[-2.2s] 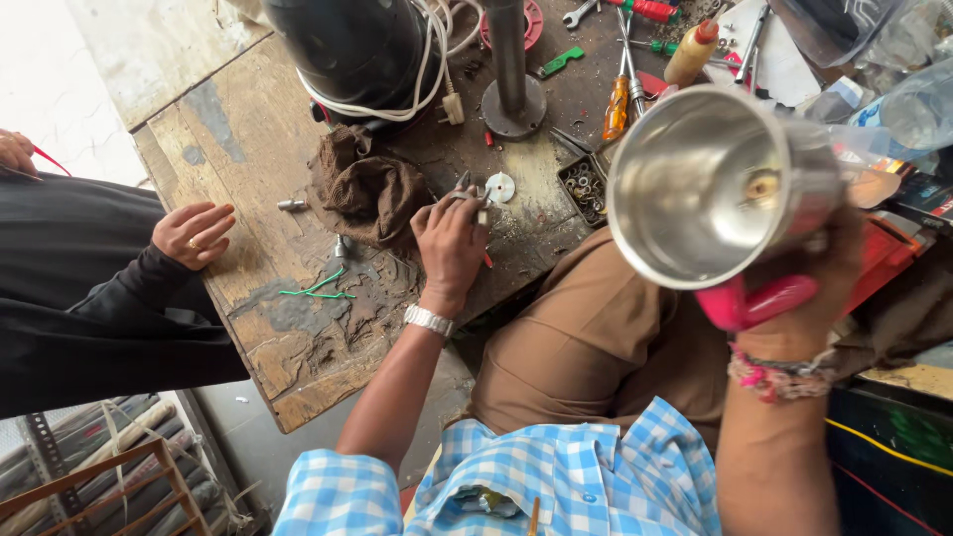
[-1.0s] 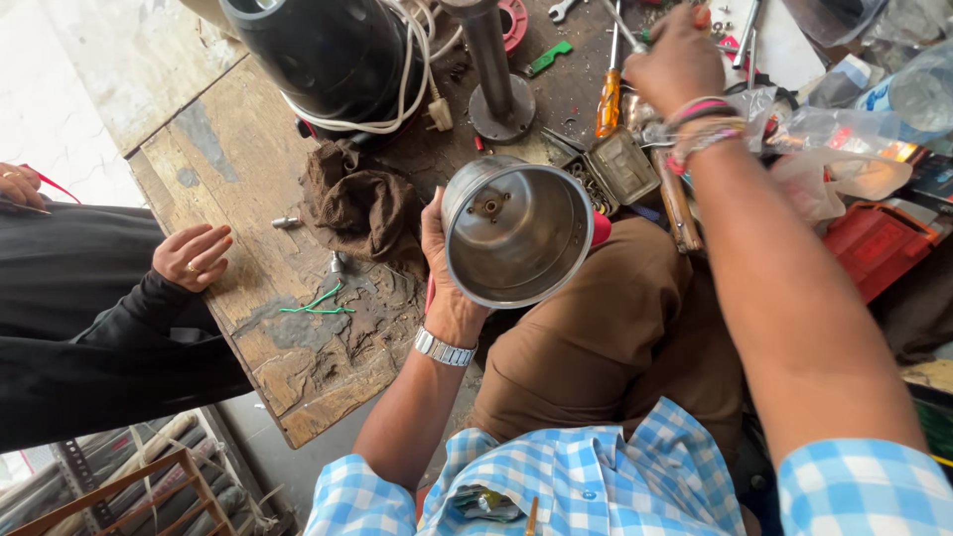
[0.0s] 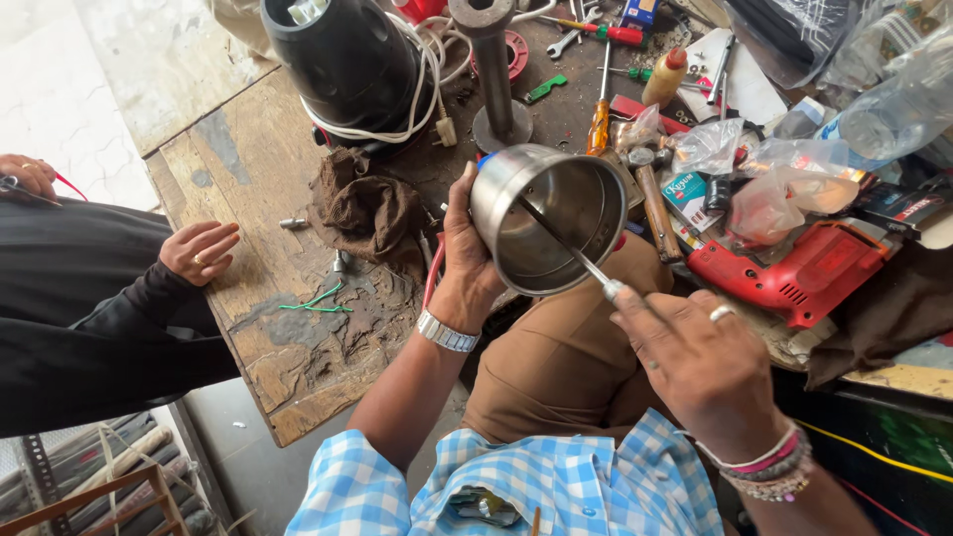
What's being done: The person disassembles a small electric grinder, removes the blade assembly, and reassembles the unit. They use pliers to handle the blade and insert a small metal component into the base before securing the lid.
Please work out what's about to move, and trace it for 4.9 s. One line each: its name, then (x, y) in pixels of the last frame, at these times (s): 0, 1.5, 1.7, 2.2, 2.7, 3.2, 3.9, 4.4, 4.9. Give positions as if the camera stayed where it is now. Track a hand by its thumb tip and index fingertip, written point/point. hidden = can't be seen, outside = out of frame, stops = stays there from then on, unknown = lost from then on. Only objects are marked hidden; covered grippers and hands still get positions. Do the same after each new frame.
steel grinder jar with blue base and pink handle: (545, 217) (604, 291) (593, 298) (591, 312) (595, 314) (625, 277) (610, 287) (504, 256) (470, 265)
long steel T-handle reamer: (593, 270) (701, 306) (699, 307) (693, 310) (687, 313) (731, 290) (659, 287) (600, 284) (645, 124)
left hand: (470, 165)/(516, 163) (493, 212)/(549, 245) (526, 226)/(551, 280) (523, 258)/(559, 278) (513, 299)/(553, 274) (511, 242)/(542, 228) (476, 211)/(513, 204) (440, 201)/(453, 194) (467, 236)/(488, 221)
right hand: (619, 325)/(619, 288) (684, 322)/(673, 293) (679, 338)/(660, 317) (690, 340)/(664, 327) (702, 341)/(680, 299) (693, 293)/(681, 263) (679, 301)/(664, 284) (628, 327)/(624, 292) (661, 180)/(654, 153)

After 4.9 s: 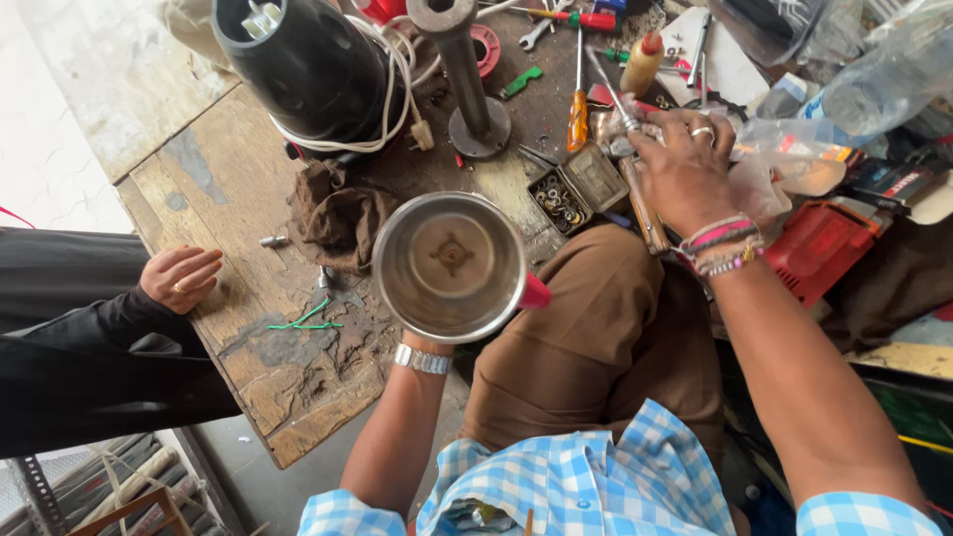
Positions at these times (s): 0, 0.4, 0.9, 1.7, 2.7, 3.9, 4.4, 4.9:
steel grinder jar with blue base and pink handle: (450, 266) (561, 293) (552, 294) (556, 293) (559, 261) (522, 230) (518, 220) (508, 234)
steel grinder blade with shaft: (439, 216) (439, 216) (439, 216) (439, 216) (441, 214) (513, 238) (522, 220) hidden
small metal bushing: hidden hidden hidden (166, 170) (218, 205) hidden hidden hidden
left hand: (444, 237)/(465, 219) (459, 219)/(441, 193) (403, 218)/(401, 210) (175, 168)/(178, 175) (444, 217)/(430, 211) (511, 247)/(506, 224) (509, 228)/(504, 210) (511, 241)/(512, 228)
right hand: (641, 165)/(631, 138) (548, 233)/(500, 231) (572, 218)/(493, 243) (578, 223)/(509, 251) (585, 200)/(528, 204) (569, 197)/(531, 187) stops

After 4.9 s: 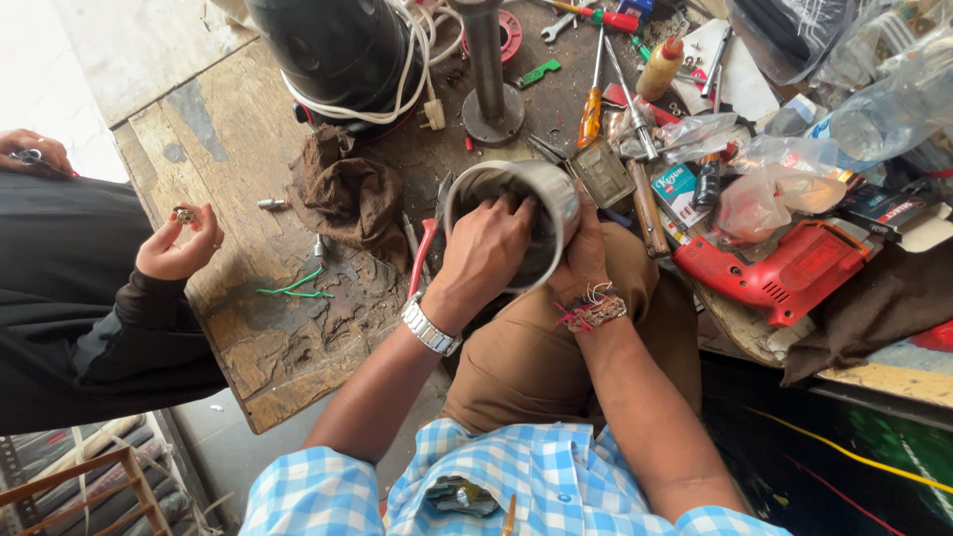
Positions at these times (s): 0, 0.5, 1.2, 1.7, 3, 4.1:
steel grinder jar with blue base and pink handle: (518, 220) (483, 248) (557, 248) (522, 244) (477, 248) (470, 197)
steel grinder blade with shaft: hidden hidden (542, 231) (551, 228) hidden (316, 196)
left hand: (521, 228)/(523, 214) (467, 217)/(512, 202) (498, 250)/(511, 228) (544, 260)/(557, 238) (459, 210)/(497, 191) (315, 214)/(313, 187)
right hand: (583, 188)/(549, 180) (505, 272)/(532, 185) (550, 225)/(529, 197) (576, 211)/(543, 208) (532, 270)/(538, 159) (464, 219)/(498, 140)

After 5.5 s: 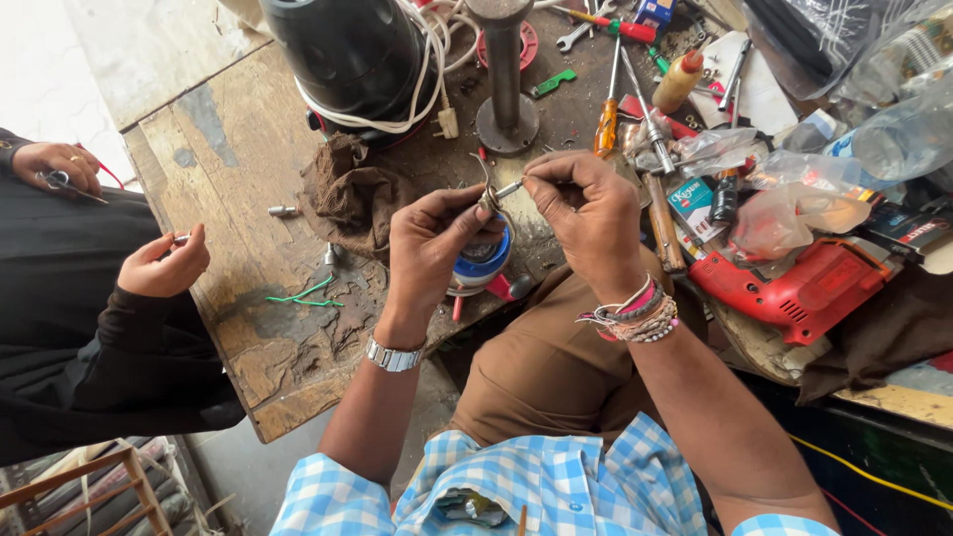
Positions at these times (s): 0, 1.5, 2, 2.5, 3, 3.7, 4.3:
steel grinder jar with blue base and pink handle: (476, 256) (476, 256) (476, 256) (476, 256) (476, 256) (465, 254) (544, 219)
steel grinder blade with shaft: (490, 198) (505, 149) (508, 161) (515, 168) (509, 162) (466, 146) (571, 215)
small oil bottle with red nozzle: (676, 83) (676, 40) (565, 116) (556, 128) (686, 58) (678, 79) (678, 79)
left hand: (482, 208)/(487, 189) (493, 160)/(496, 146) (496, 171)/(504, 161) (502, 175)/(508, 164) (499, 171)/(504, 159) (457, 152)/(461, 137) (549, 230)/(546, 229)
right hand: (532, 182)/(535, 176) (652, 61)/(686, 22) (565, 125)/(556, 101) (563, 142)/(554, 119) (669, 77)/(706, 35) (466, 274)/(483, 206) (606, 210)/(576, 204)

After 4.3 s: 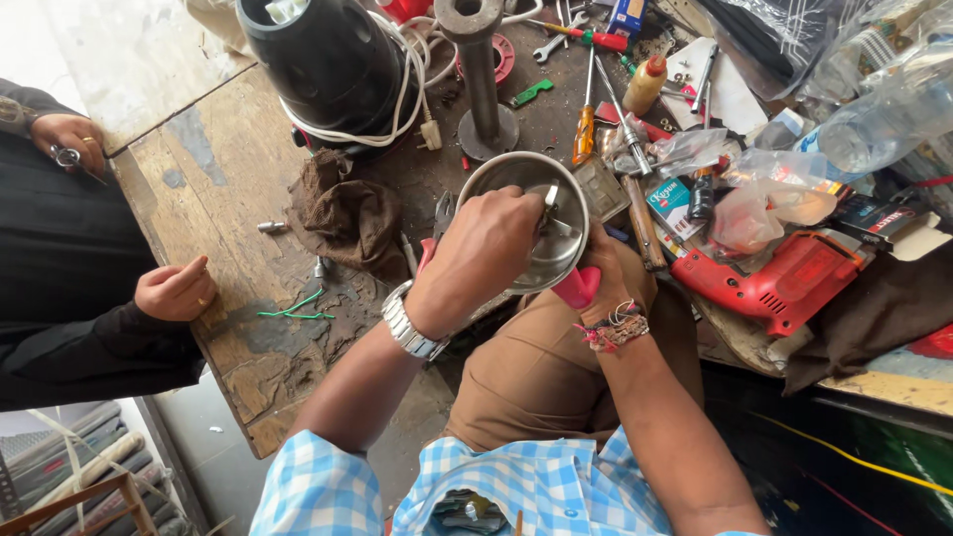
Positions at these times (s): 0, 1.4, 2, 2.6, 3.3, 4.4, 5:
steel grinder jar with blue base and pink handle: (529, 223) (450, 267) (440, 282) (454, 282) (467, 282) (493, 283) (484, 279)
left hand: (528, 228)/(525, 227) (435, 247)/(453, 225) (421, 244)/(455, 231) (421, 244)/(461, 230) (437, 268)/(456, 235) (451, 242)/(511, 239) (465, 295)/(474, 236)
right hand: (586, 211)/(558, 206) (590, 196)/(584, 190) (565, 210)/(560, 205) (567, 207)/(571, 201) (556, 203)/(558, 198) (532, 270)/(523, 257) (581, 198)/(581, 186)

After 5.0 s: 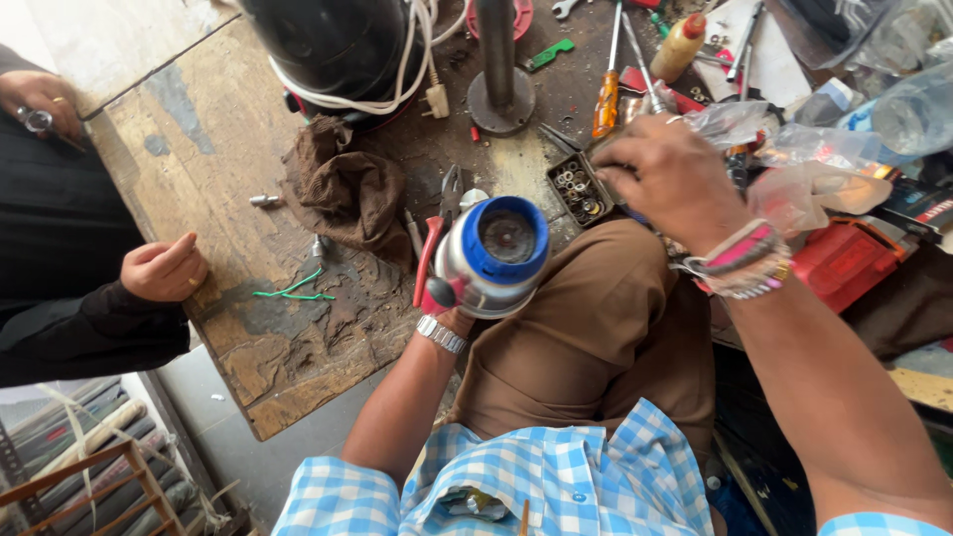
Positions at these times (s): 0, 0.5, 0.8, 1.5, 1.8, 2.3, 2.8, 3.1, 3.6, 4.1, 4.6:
steel grinder jar with blue base and pink handle: (491, 258) (476, 269) (482, 264) (480, 268) (487, 263) (490, 263) (493, 265) (490, 266) (493, 273) (487, 270) (463, 265)
small metal washer: (506, 237) (488, 251) (499, 248) (498, 251) (508, 243) hidden hidden hidden hidden hidden hidden
small metal washer: hidden hidden hidden hidden (573, 174) (518, 239) (519, 241) hidden hidden hidden hidden
left hand: (474, 280)/(482, 215) (428, 215)/(492, 215) (431, 229)/(480, 217) (445, 225)/(497, 221) (450, 225)/(507, 218) (461, 228)/(513, 217) (486, 246)/(514, 218) (462, 236)/(518, 221) (463, 255)/(498, 225) (458, 273)/(483, 224) (419, 217)/(485, 212)
right hand: (600, 178)/(601, 164) (580, 199)/(570, 192) (579, 194)/(578, 187) (573, 200)/(570, 194) (575, 174)/(575, 164) (532, 246)/(523, 234) (528, 246)/(526, 230) (532, 253)/(529, 242) (534, 263)/(530, 265) (577, 191)/(577, 176) (593, 183)/(591, 176)

